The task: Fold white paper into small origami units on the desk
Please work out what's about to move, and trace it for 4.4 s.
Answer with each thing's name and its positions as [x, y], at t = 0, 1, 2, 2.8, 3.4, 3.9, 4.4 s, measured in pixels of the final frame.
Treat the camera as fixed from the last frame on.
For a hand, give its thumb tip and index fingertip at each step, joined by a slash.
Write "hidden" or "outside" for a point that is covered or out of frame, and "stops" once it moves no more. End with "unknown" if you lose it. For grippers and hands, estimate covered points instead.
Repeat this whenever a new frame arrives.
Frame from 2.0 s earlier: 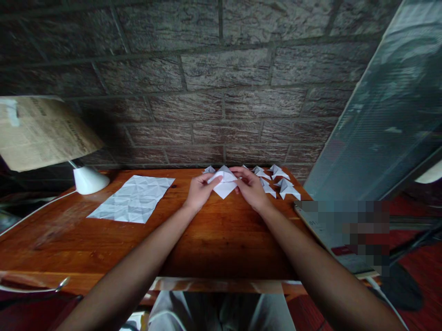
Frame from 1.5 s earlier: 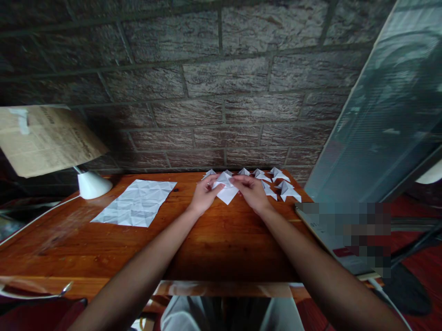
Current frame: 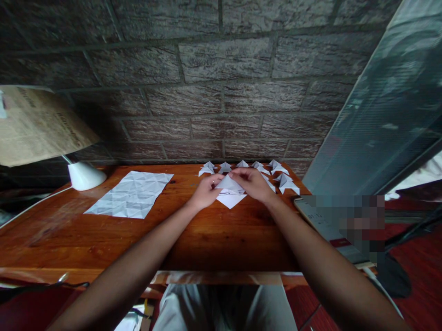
white folded origami paper: [229, 190] [221, 177] [226, 185] [228, 184] [227, 181] [225, 180] [226, 185]
left hand: [227, 188]/[228, 185] [222, 171]/[219, 160] [223, 173]/[225, 172] [228, 179]/[230, 180] [223, 173]/[221, 176] [224, 173]/[220, 174] [225, 175]/[226, 174]
right hand: [228, 174]/[228, 180] [225, 175]/[225, 178] [228, 172]/[223, 176] [232, 169]/[229, 170] [227, 172]/[227, 168] [222, 176]/[224, 175] [220, 182]/[226, 182]

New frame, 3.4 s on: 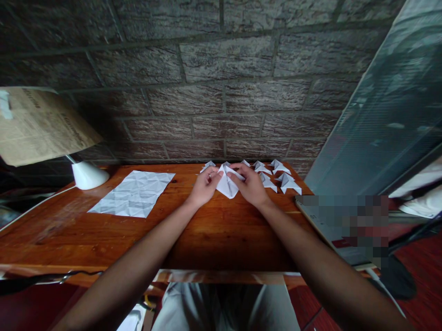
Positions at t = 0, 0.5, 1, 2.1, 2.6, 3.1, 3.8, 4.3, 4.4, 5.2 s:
right hand: [229, 172]/[229, 167] [223, 175]/[225, 174] [221, 181]/[227, 181] [220, 184]/[221, 185] [221, 182]/[222, 181] [221, 183]/[220, 184] [220, 181]/[220, 183] [223, 177]/[227, 172] [224, 176]/[228, 170] [218, 179]/[219, 174]

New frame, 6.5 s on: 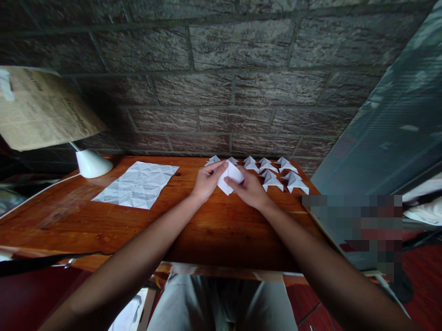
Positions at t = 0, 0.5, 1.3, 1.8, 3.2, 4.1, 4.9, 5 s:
white folded origami paper: [230, 177] [229, 178] [222, 171] [213, 165] [215, 165] [220, 167] [218, 162] [218, 162]
left hand: [229, 164]/[230, 161] [235, 170]/[231, 178] [223, 160]/[223, 166] [212, 153]/[214, 159] [211, 154]/[214, 159] [217, 157]/[219, 162] [213, 153]/[216, 156] [214, 153]/[216, 155]
right hand: [225, 178]/[226, 169] [227, 179]/[229, 166] [224, 178]/[225, 178] [220, 180]/[222, 177] [216, 178]/[221, 178] [224, 172]/[224, 172] [227, 173]/[227, 169] [228, 171]/[228, 169]

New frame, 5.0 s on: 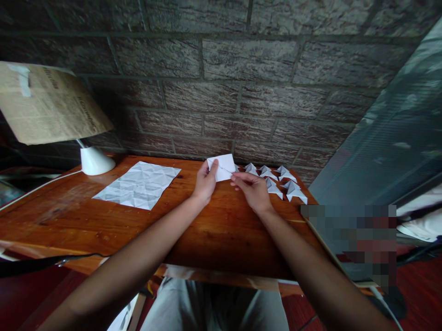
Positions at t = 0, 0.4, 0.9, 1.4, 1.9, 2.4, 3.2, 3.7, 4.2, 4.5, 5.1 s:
white folded origami paper: [222, 167] [221, 169] [221, 168] [220, 169] [222, 170] [231, 173] [235, 174] [235, 175] [233, 167] [232, 165] [233, 170]
left hand: [218, 158]/[220, 160] [218, 158]/[220, 162] [219, 159]/[221, 162] [218, 159]/[220, 162] [219, 159]/[221, 162] [231, 165]/[230, 167] [237, 178]/[240, 172] [236, 181]/[239, 172] [234, 174]/[234, 170] stops
right hand: [231, 177]/[231, 175] [229, 179]/[230, 174] [228, 181]/[230, 179] [228, 182]/[228, 177] [230, 182]/[228, 177] [230, 182]/[240, 169] [235, 178]/[238, 179] [234, 180]/[239, 178] [238, 174]/[239, 171] [243, 166]/[239, 172] [237, 174]/[235, 176]

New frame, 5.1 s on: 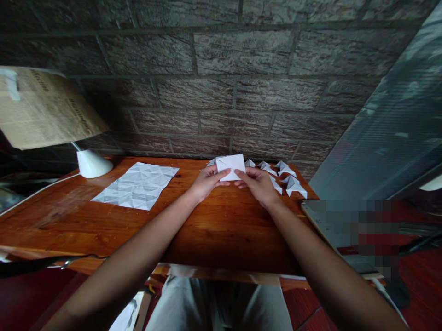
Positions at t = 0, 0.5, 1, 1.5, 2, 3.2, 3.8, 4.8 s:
white folded origami paper: [231, 167] [231, 169] [232, 171] [232, 169] [234, 169] [232, 182] [232, 187] [236, 174]

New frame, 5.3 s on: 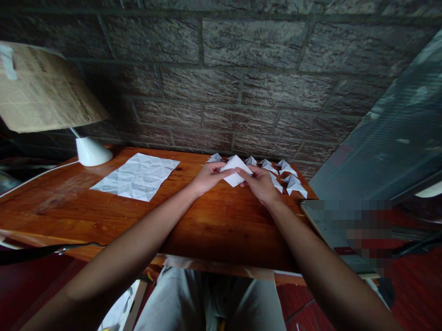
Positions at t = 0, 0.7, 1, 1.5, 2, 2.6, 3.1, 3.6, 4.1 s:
right hand: [236, 167]/[234, 172] [232, 171]/[232, 174] [233, 170]/[233, 174] [230, 174]/[231, 176] [233, 170]/[234, 174] [236, 167]/[237, 171] [238, 165]/[239, 167] [241, 162]/[239, 166] [242, 161]/[239, 171]

